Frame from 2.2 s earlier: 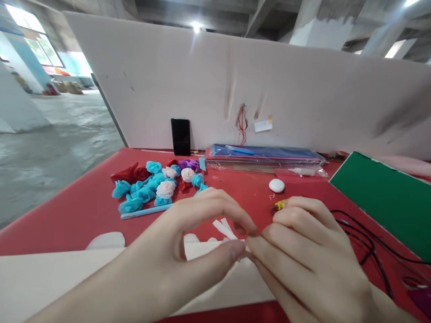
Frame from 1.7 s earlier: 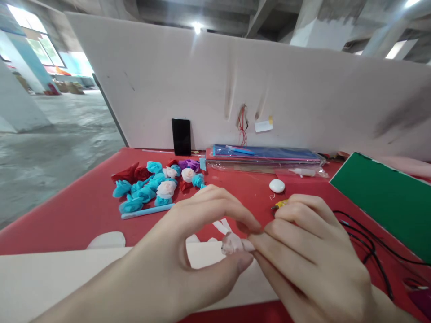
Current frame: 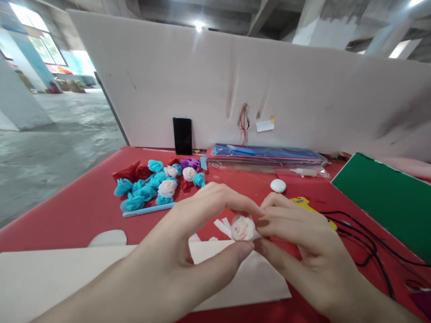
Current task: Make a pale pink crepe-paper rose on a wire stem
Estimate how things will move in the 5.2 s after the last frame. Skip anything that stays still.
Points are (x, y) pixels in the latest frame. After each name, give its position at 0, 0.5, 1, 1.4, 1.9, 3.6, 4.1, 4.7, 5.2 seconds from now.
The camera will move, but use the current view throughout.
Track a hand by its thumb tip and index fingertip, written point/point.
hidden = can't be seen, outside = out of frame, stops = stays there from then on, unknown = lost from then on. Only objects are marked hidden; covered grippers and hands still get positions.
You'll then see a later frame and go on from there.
pale pink paper rose on wire stem: (243, 229) (248, 221) (244, 250) (231, 276) (230, 275) (230, 210) (251, 212) (220, 212) (199, 245)
pale pink crepe-paper petal: (195, 238) (195, 238) (195, 238) (195, 238) (195, 238) (195, 238) (195, 238) (174, 239) (162, 239)
left hand: (244, 238)/(261, 218) (253, 235)/(254, 237) (273, 297)/(252, 262) (246, 298)/(238, 284) (244, 297)/(238, 280) (229, 204)/(225, 218) unknown
right hand: (255, 229)/(247, 250) (240, 233)/(249, 268) unknown

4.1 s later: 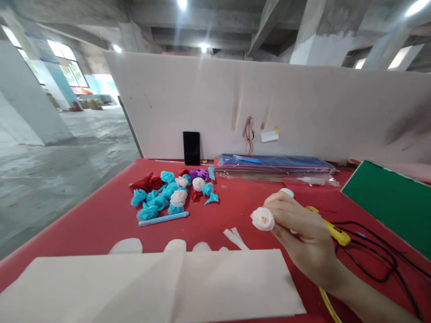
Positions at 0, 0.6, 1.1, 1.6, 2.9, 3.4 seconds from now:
pale pink paper rose on wire stem: (263, 219) (234, 219) (213, 252) (213, 251) (223, 240) (275, 282)
right hand: (263, 215)/(259, 231) (232, 228)/(234, 251) (211, 260)/(215, 277) (211, 260)/(214, 276) (219, 247)/(224, 275) (265, 254)/(246, 258)

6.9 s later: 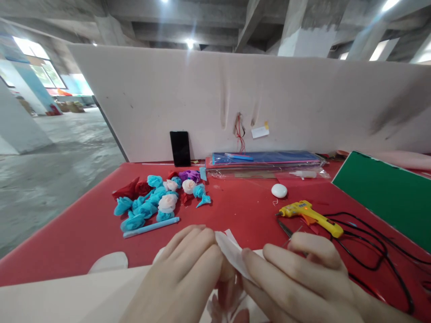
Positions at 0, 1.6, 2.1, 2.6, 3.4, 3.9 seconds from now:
pale pink paper rose on wire stem: (222, 308) (216, 310) (220, 300) (274, 312) (270, 246) (253, 235)
pale pink crepe-paper petal: (232, 253) (235, 259) (234, 256) (244, 287) (199, 228) (203, 239)
right hand: (248, 280)/(239, 285) (257, 274)/(239, 287) (260, 270)/(238, 281) (266, 284)/(247, 286) (254, 254)/(233, 307) (252, 272)/(270, 300)

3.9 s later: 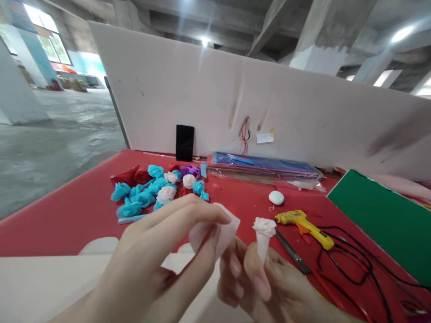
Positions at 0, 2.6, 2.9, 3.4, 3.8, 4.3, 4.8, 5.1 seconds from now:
pale pink paper rose on wire stem: (264, 231) (240, 252) (242, 253) (238, 257) (243, 265) (272, 288) (260, 287) (260, 292)
pale pink crepe-paper petal: (215, 230) hidden hidden hidden hidden (194, 277) hidden hidden
right hand: (270, 263)/(274, 296) (235, 280)/outside (240, 275)/outside (242, 284)/outside (244, 304)/outside (248, 289)/(228, 321) (241, 283)/(221, 280) (245, 289)/(221, 284)

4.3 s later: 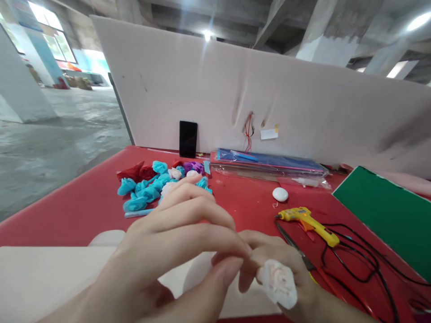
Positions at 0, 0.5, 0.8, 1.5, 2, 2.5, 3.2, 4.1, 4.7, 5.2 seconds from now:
pale pink paper rose on wire stem: (278, 283) (266, 281) (266, 286) (262, 280) (264, 284) (263, 282) (257, 313) (249, 308) (286, 193) (276, 220)
pale pink crepe-paper petal: (201, 269) hidden hidden hidden (209, 260) (208, 262) (240, 214) (236, 212) (232, 216) (224, 206)
left hand: (229, 242)/(244, 270) (240, 253)/(238, 287) (240, 271)/(238, 291) (231, 269)/(235, 287) (224, 278)/(234, 289) (235, 264)/(235, 292) (232, 277)/(251, 299) (232, 301)/(252, 317) (237, 233)/(231, 192) (222, 204)/(215, 223)
right hand: (254, 282)/(234, 313) (246, 277)/(227, 273) (251, 282)/(227, 277) (249, 274)/(228, 276) (245, 278)/(229, 287) (242, 277)/(233, 287) (255, 259)/(234, 254) (239, 256)/(226, 258) (269, 206)/(275, 233) (258, 219)/(248, 245)

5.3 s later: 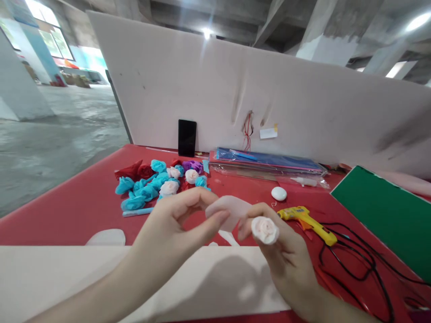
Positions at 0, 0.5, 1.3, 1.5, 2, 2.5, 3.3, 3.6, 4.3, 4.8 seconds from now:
pale pink paper rose on wire stem: (265, 230) (256, 245) (262, 254) (267, 293) (265, 292) (264, 279) (250, 252) (246, 239) (245, 226) (243, 234)
pale pink crepe-paper petal: (228, 212) (240, 229) (241, 222) (252, 242) (271, 259) (270, 252) (253, 236) (250, 226) (249, 216) (247, 221)
left hand: (223, 209)/(220, 226) (238, 231)/(247, 258) (238, 222)/(241, 254) (246, 240)/(269, 263) (233, 265)/(305, 269) (232, 266)/(293, 257) (242, 246)/(261, 270) (248, 237)/(251, 265) (250, 237)/(247, 264) (254, 239)/(248, 275)
right hand: (252, 231)/(236, 248) (252, 248)/(230, 260) (249, 248)/(229, 262) (254, 267)/(233, 267) (260, 263)/(252, 273) (253, 254)/(250, 275) (239, 244)/(235, 229) (235, 237)/(236, 263) (234, 234)/(236, 270) (239, 240)/(242, 280)

